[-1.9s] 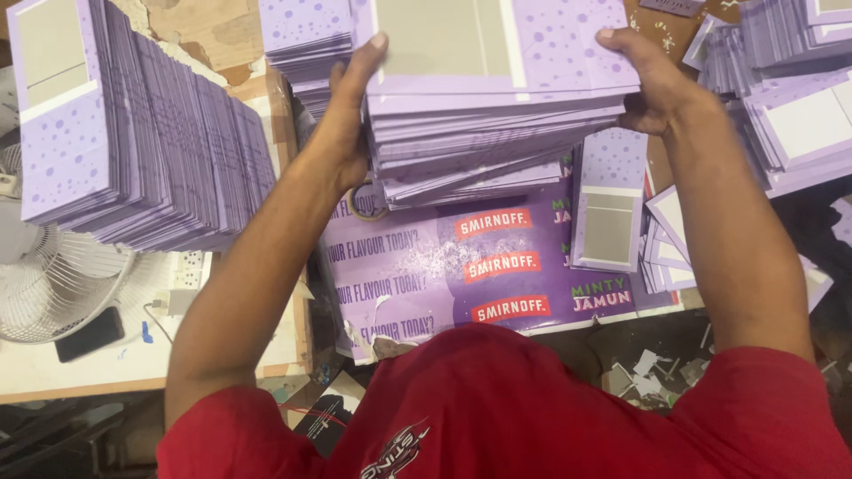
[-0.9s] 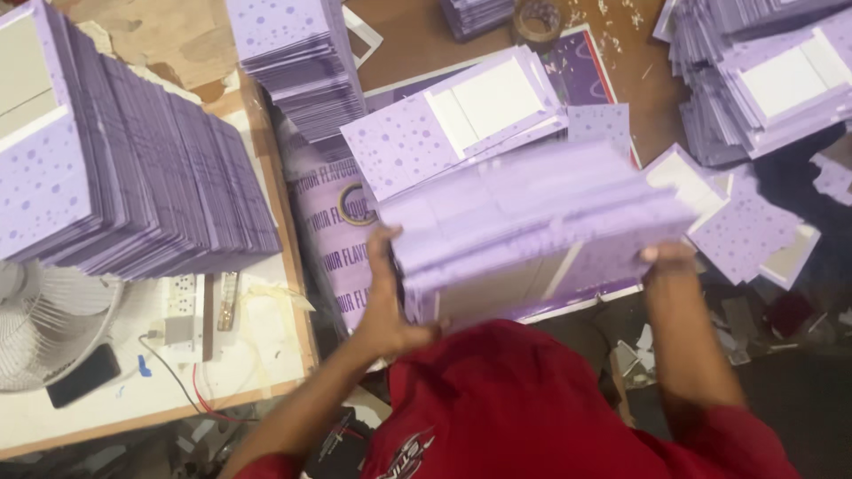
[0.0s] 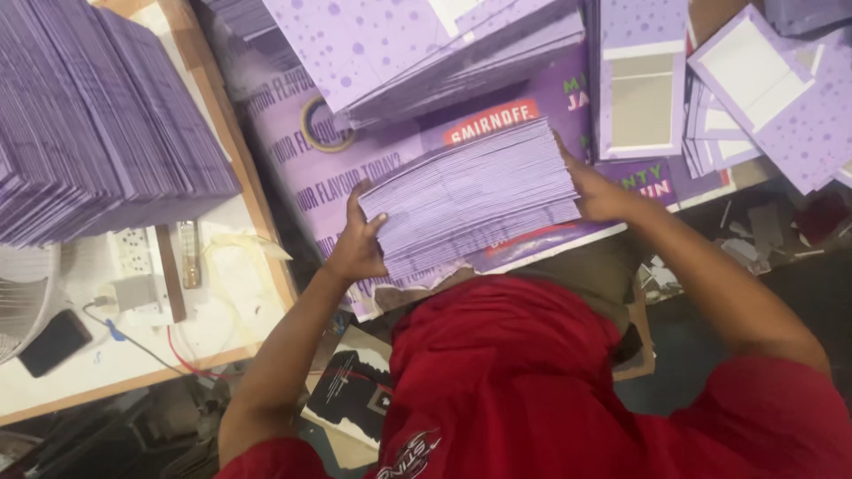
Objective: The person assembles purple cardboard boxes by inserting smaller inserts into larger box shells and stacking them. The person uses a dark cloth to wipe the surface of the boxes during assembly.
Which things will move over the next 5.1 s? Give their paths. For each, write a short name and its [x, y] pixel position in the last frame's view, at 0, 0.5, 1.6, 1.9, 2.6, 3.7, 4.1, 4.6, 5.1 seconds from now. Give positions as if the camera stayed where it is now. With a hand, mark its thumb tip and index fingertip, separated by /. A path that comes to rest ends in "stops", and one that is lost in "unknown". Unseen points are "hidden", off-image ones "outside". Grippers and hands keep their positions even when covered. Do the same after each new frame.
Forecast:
stack of purple box blanks with grey panel: [473, 197] [466, 211] [462, 203] [457, 184] [454, 180] [475, 162] [466, 165] stops
left hand: [405, 266]/[388, 219] [392, 250]/[385, 217] [436, 262]/[428, 178] [446, 245]/[433, 169] [458, 237]/[466, 148] [464, 225]/[474, 140] [465, 224]/[473, 141] [468, 223]/[472, 139] [470, 225]/[495, 141]
right hand: [561, 220]/[554, 134] [451, 277]/[413, 192] [434, 201]/[443, 148] [432, 210]/[442, 158] [498, 206]/[505, 192] [536, 206]/[541, 202] [540, 86]/[527, 75] [517, 101]/[500, 99] [498, 128]/[504, 100]

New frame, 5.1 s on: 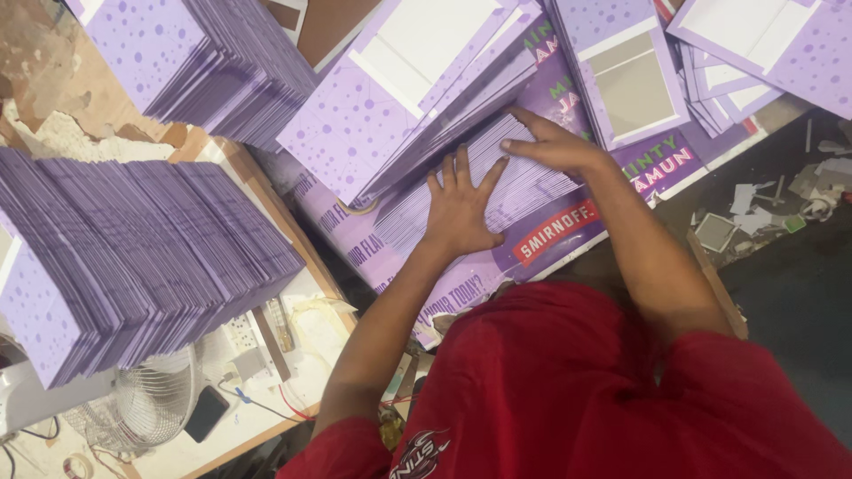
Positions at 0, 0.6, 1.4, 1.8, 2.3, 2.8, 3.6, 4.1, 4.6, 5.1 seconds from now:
stack of purple box blanks with grey panel: [482, 184] [482, 185] [480, 186] [475, 193] [463, 194] [497, 208] [516, 256] [515, 249] [547, 227] outside
left hand: [497, 241]/[504, 156] [499, 241]/[505, 157] [500, 239]/[503, 153] [501, 235]/[499, 146] [498, 238]/[493, 159] [494, 261]/[484, 195] [505, 309]/[440, 279] [510, 306]/[431, 247] [522, 298]/[460, 208] [526, 38]/outside
right hand: [506, 142]/[512, 111] [561, 166]/[545, 144] [543, 156]/[533, 127] [581, 143]/[572, 142] [516, 200]/[484, 201] [528, 163]/[485, 162] [588, 210]/[531, 185] [536, 250]/[492, 173] [534, 222]/[474, 152] outside

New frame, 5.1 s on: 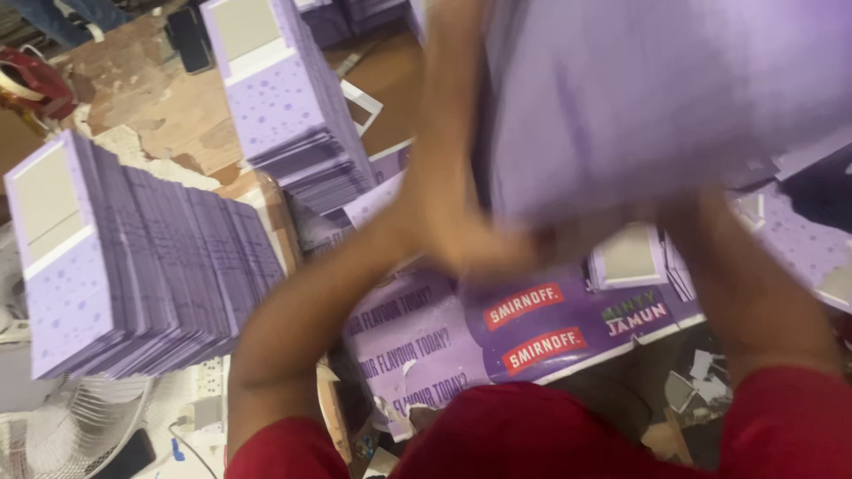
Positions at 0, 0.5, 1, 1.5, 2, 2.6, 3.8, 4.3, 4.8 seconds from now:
stack of purple box blanks with grey panel: [652, 113] outside [405, 7] [404, 35] [397, 52] [410, 45] [410, 38] [415, 49] [432, 52]
single purple sheet with long white panel: hidden hidden hidden outside outside outside outside outside [527, 4]
left hand: [541, 209]/[487, 15] outside outside [379, 0]/outside [377, 17]/[343, 28] outside/[348, 9] outside/[351, 6] [402, 9]/[360, 18] [414, 17]/[378, 29]
right hand: [580, 118]/[525, 69] outside outside [418, 5]/[398, 9] [413, 23]/[404, 42] outside outside outside [513, 3]/[510, 17]

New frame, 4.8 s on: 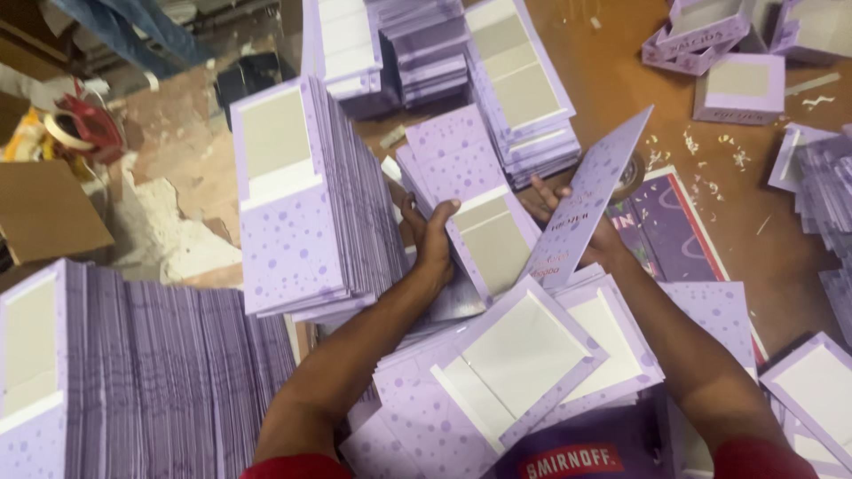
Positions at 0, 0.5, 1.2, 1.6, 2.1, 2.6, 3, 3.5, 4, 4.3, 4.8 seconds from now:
stack of purple box blanks with grey panel: [473, 202] [469, 212] [465, 216] [459, 204] [458, 221] stops
stack of purple box blanks with white panel: [513, 373] [513, 373] [513, 373] [513, 373] [536, 340] [531, 369] [528, 363] [526, 352] [501, 349] [490, 358] outside
single purple sheet with long white panel: [588, 200] [573, 199] [542, 188] [551, 170] [574, 90] [524, 110] stops
left hand: [453, 206]/[413, 194] [446, 212]/[413, 210] [440, 220]/[426, 216] [456, 207]/[434, 219] [473, 400]/[449, 345] [445, 478]/[400, 413] outside/[358, 465] [410, 411]/[362, 372] [390, 406]/[391, 375] [386, 434]/[372, 381] outside
right hand: [571, 186]/[566, 201] [552, 186]/[550, 199] [530, 191]/[495, 198] [569, 160]/[541, 159] [606, 51]/[604, 43] [613, 79]/[609, 88] [626, 315]/[625, 278] [616, 304]/[605, 285] [552, 355]/[562, 320] [547, 368]/[555, 312] outside

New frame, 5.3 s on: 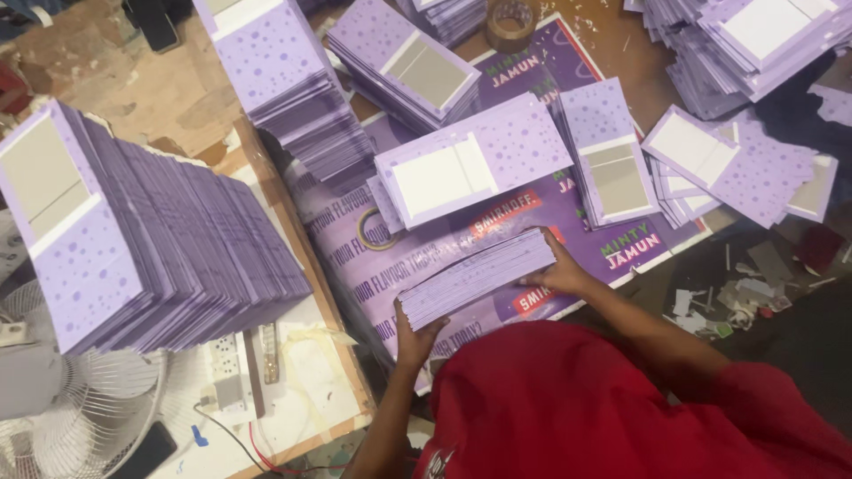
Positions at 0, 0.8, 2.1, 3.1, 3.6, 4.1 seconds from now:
stack of purple box blanks with white panel: [477, 277] [494, 281] [526, 320] [486, 347] [498, 347] [514, 344]
single purple sheet with long white panel: outside outside outside outside outside [707, 9]
left hand: [450, 321]/[420, 295] [511, 339]/[476, 276] [505, 321]/[484, 284] [494, 314]/[475, 286] [490, 320]/[473, 285] [507, 319]/[484, 282]
right hand: [525, 285]/[528, 234] [526, 273]/[527, 240] [618, 182]/[624, 172] [476, 3]/[478, 7] unknown

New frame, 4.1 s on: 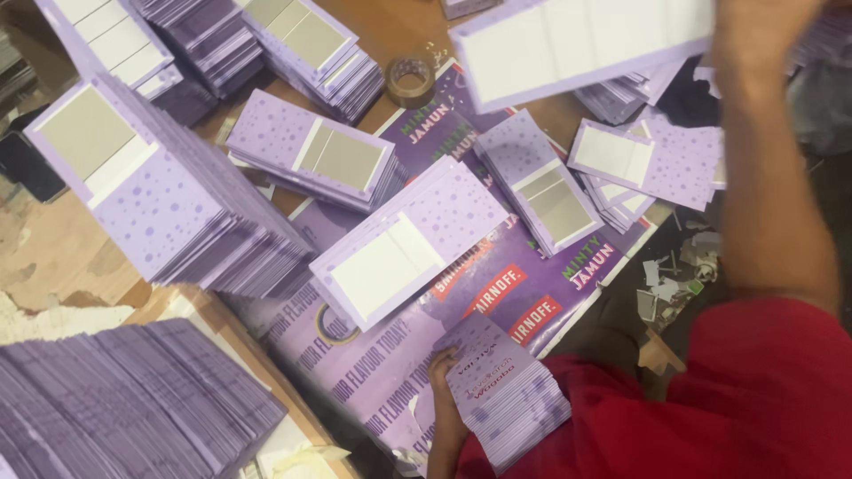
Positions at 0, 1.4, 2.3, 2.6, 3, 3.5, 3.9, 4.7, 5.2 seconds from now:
stack of purple box blanks with white panel: [502, 389] [488, 405] [514, 369] [527, 394] [529, 375] [492, 309] [503, 310] [500, 329] [533, 337]
single purple sheet with long white panel: [586, 40] [543, 168] [336, 27] hidden hidden hidden hidden hidden hidden
left hand: [489, 390]/[454, 361] [472, 392]/[450, 369] [496, 381]/[476, 362] [509, 397]/[472, 361] [503, 376]/[469, 337] [501, 364]/[457, 325] [517, 385]/[466, 347] [506, 373]/[475, 340] [533, 385]/[491, 348]
right hand: outside [580, 164]/[591, 152] [379, 6]/[381, 2] [533, 76]/[535, 56] [543, 372]/[525, 297] [502, 360]/[492, 323] [524, 363]/[512, 328] [540, 347]/[520, 304] [562, 349]/[545, 314]

